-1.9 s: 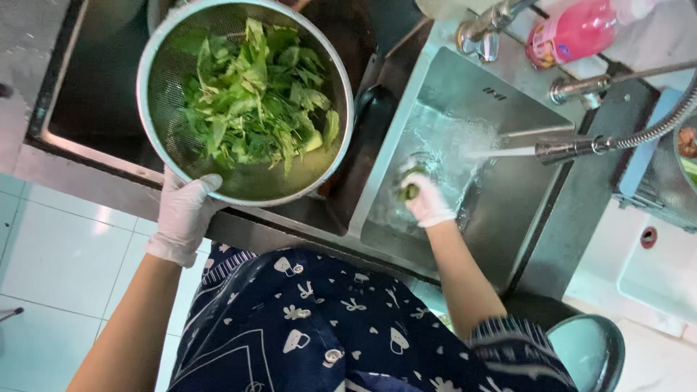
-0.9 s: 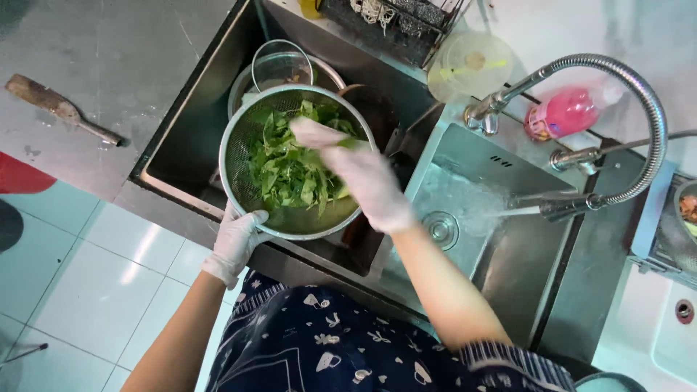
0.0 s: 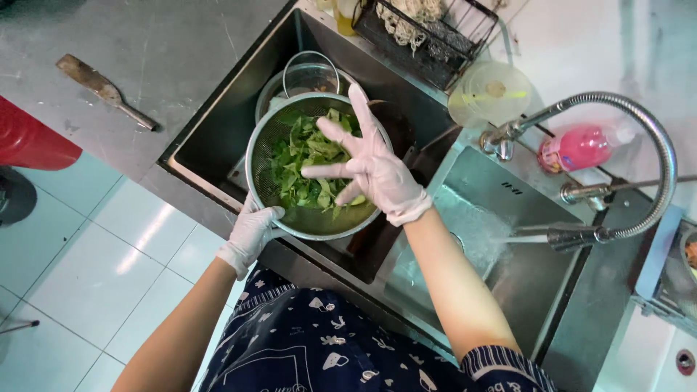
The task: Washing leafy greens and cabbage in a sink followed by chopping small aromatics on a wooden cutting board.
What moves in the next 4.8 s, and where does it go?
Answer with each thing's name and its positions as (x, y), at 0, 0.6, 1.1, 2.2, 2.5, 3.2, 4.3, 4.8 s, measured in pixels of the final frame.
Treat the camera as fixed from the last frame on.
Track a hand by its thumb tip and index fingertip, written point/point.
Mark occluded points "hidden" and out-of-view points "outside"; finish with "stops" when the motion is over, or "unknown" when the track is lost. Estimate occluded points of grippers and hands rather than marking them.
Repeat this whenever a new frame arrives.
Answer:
steel colander of leafy greens: (318, 167) (321, 167) (270, 130) outside outside hidden hidden hidden
perforated steel colander: hidden hidden outside outside (366, 195) (435, 229) (450, 219) (395, 165)
pile of cut pale cabbage: hidden hidden outside outside (387, 197) (441, 253) (496, 274) (496, 274)
bumpy green gourd piece: hidden hidden outside (196, 32) (334, 207) (459, 224) hidden hidden
left hand: (282, 212)/(273, 177) (287, 214)/(272, 180) (230, 188)/(218, 156) outside outside (131, 48)/(148, 43) (383, 242)/(397, 179) (344, 220)/(330, 163)
right hand: (350, 168)/(360, 88) (358, 138)/(363, 82) (375, 99)/(373, 86) (316, 79)/(308, 79) (387, 270)/(378, 267) (426, 271)/(413, 264) (451, 271)/(459, 280) (477, 251)/(487, 249)

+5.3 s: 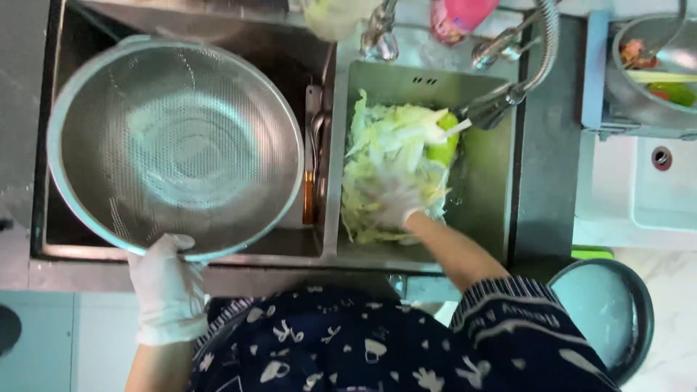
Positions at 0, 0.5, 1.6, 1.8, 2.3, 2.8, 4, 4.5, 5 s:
perforated steel colander: (176, 148) (135, 159) (162, 175) (161, 180) (159, 177) (158, 169) (169, 165) (167, 170) (162, 168)
pile of cut pale cabbage: (392, 169) (388, 149) (374, 171) stops
bumpy green gourd piece: (443, 139) (443, 139) (430, 129) (425, 138) (425, 175) (415, 167) (422, 120) (409, 156) (438, 137)
left hand: (185, 242)/(148, 206) (162, 259)/(113, 219) (174, 255)/(135, 224) (176, 259)/(123, 226) (169, 263)/(122, 222) (171, 251)/(126, 209) (184, 247)/(139, 206) (180, 248)/(131, 209) (175, 247)/(135, 209)
right hand: (357, 220)/(356, 182) (385, 182)/(384, 167) (416, 142)/(423, 117) (413, 132)/(433, 123) (432, 132)/(442, 128) (395, 160)/(419, 137) (424, 115)/(443, 98) (411, 132)/(435, 109) (470, 99)/(466, 103)

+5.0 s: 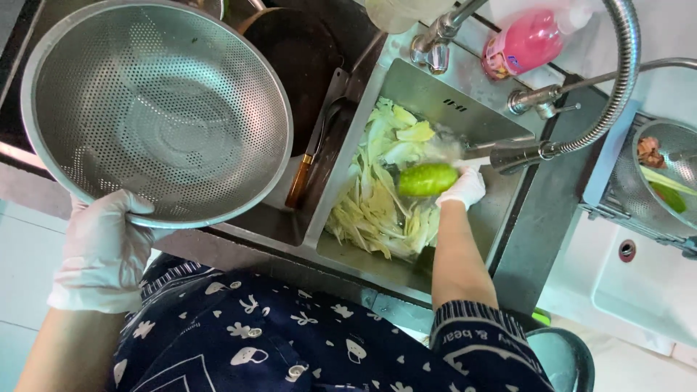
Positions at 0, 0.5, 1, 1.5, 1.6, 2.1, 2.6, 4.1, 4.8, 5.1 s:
perforated steel colander: (158, 114) (165, 114) (164, 110) (149, 104) (149, 105) (165, 103) (163, 102) (134, 106) (140, 116) (127, 114)
pile of cut pale cabbage: (377, 191) (377, 191) (373, 185) (378, 191) (378, 191) (378, 191) (378, 191) (404, 196) (391, 201) (388, 208)
bumpy green gourd piece: (427, 180) (407, 196) (400, 194) (391, 191) (391, 191) (405, 194) (470, 175) hidden (469, 219) (469, 219)
left hand: (143, 206)/(107, 148) (150, 206)/(115, 143) (149, 204)/(108, 138) (136, 204)/(85, 133) (136, 204)/(96, 136) (141, 201)/(112, 130) (137, 198)/(110, 135) (117, 206)/(78, 144) (112, 214)/(69, 141) (105, 213)/(53, 137)
right hand: (467, 157)/(462, 159) (445, 171)/(444, 165) (392, 201)/(434, 178) (488, 145)/(478, 148) (484, 147)/(475, 152) (394, 191)/(421, 176) (496, 167)/(483, 157) (416, 221)/(421, 211) (374, 215)/(385, 205) (366, 176)/(385, 139)

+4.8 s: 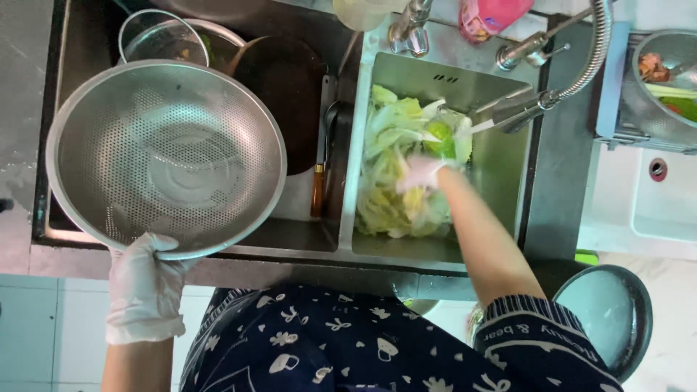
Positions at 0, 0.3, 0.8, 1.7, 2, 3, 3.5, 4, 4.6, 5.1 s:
perforated steel colander: (167, 159) (156, 160) (152, 159) (145, 158) (149, 159) (143, 161) (145, 156) (163, 174) outside outside
pile of cut pale cabbage: (405, 169) (404, 175) (407, 171) (429, 171) (427, 173) (380, 230) stops
chrome faucet handle: (418, 42) (418, 42) (418, 42) (418, 42) (418, 42) (418, 42) (418, 42) (400, 59) (417, 62) (417, 62)
left hand: (168, 246)/(120, 196) (162, 245)/(108, 196) (161, 245)/(108, 198) (157, 248)/(99, 208) (159, 251)/(106, 199) (142, 324)/(113, 286) (154, 344)/(116, 295) (161, 255)/(118, 210) outside outside
right hand: (398, 192)/(407, 180) (380, 158)/(388, 118) (409, 171)/(424, 156) (420, 199)/(441, 168) (400, 203)/(431, 177) (490, 116)/(491, 106) (473, 133)/(469, 127) (423, 61)/(402, 57) (371, 75)/(361, 76) (379, 51)/(370, 59)

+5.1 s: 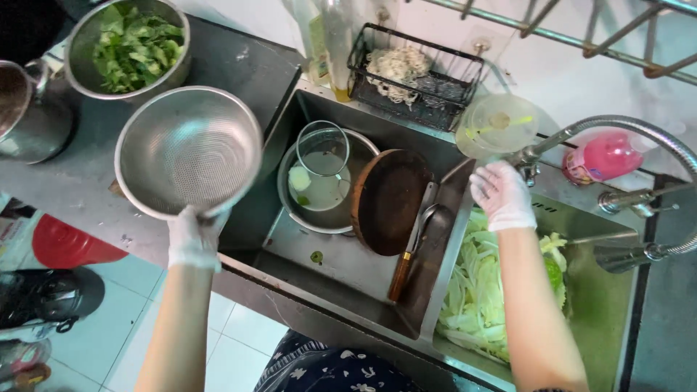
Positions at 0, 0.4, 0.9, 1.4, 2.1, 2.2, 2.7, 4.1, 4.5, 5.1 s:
perforated steel colander: (190, 154) (368, 224) (399, 243) (392, 231) (371, 232) (410, 241) (513, 292) (554, 304) outside outside
left hand: (198, 206)/(191, 193) (292, 261)/(294, 241) (318, 274)/(309, 230) (324, 270)/(315, 205) (327, 272)/(315, 223) (354, 280)/(345, 225) (392, 289)/(396, 256) unknown
right hand: (498, 163)/(488, 168) (474, 226)/(491, 203) (462, 214)/(467, 195) (437, 194)/(443, 190) (416, 284)/(419, 263) (462, 308)/(456, 294) (535, 337)/(537, 337) (580, 351)/(572, 340) (641, 372)/(633, 357) outside/(665, 369)

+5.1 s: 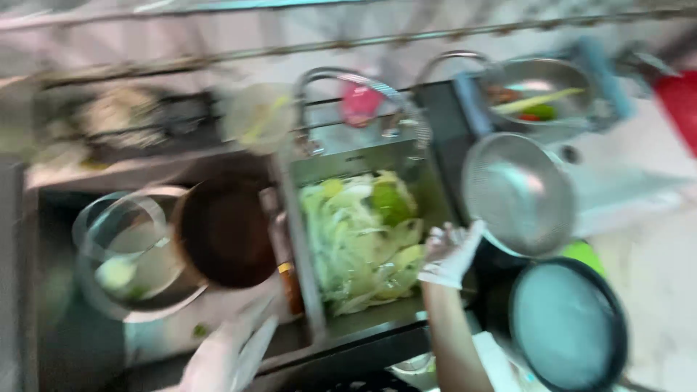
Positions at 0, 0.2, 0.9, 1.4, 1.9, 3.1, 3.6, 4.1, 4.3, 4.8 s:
translucent plastic jug: (259, 118) (259, 118) (259, 118) (259, 118) (256, 153) (261, 172) (260, 179) (253, 181) (260, 181) (262, 181)
translucent round plastic lid: (258, 112) (258, 112) (257, 136) (237, 210) (272, 191) (271, 212) (267, 222) (268, 221) (270, 224) (270, 228)
small yellow-green plastic spoon: (262, 121) (262, 121) (262, 121) (259, 157) (258, 151) (276, 170) (264, 191) (362, 233) (353, 224) (267, 194)
right hand: (476, 224)/(457, 230) (420, 223)/(417, 223) (292, 186)/(287, 182) (280, 145)/(280, 143) (275, 154)/(276, 153) (287, 185)/(288, 180) (278, 196)/(278, 195) (387, 236)/(386, 231) (374, 240)/(374, 232) (286, 203)/(287, 198)

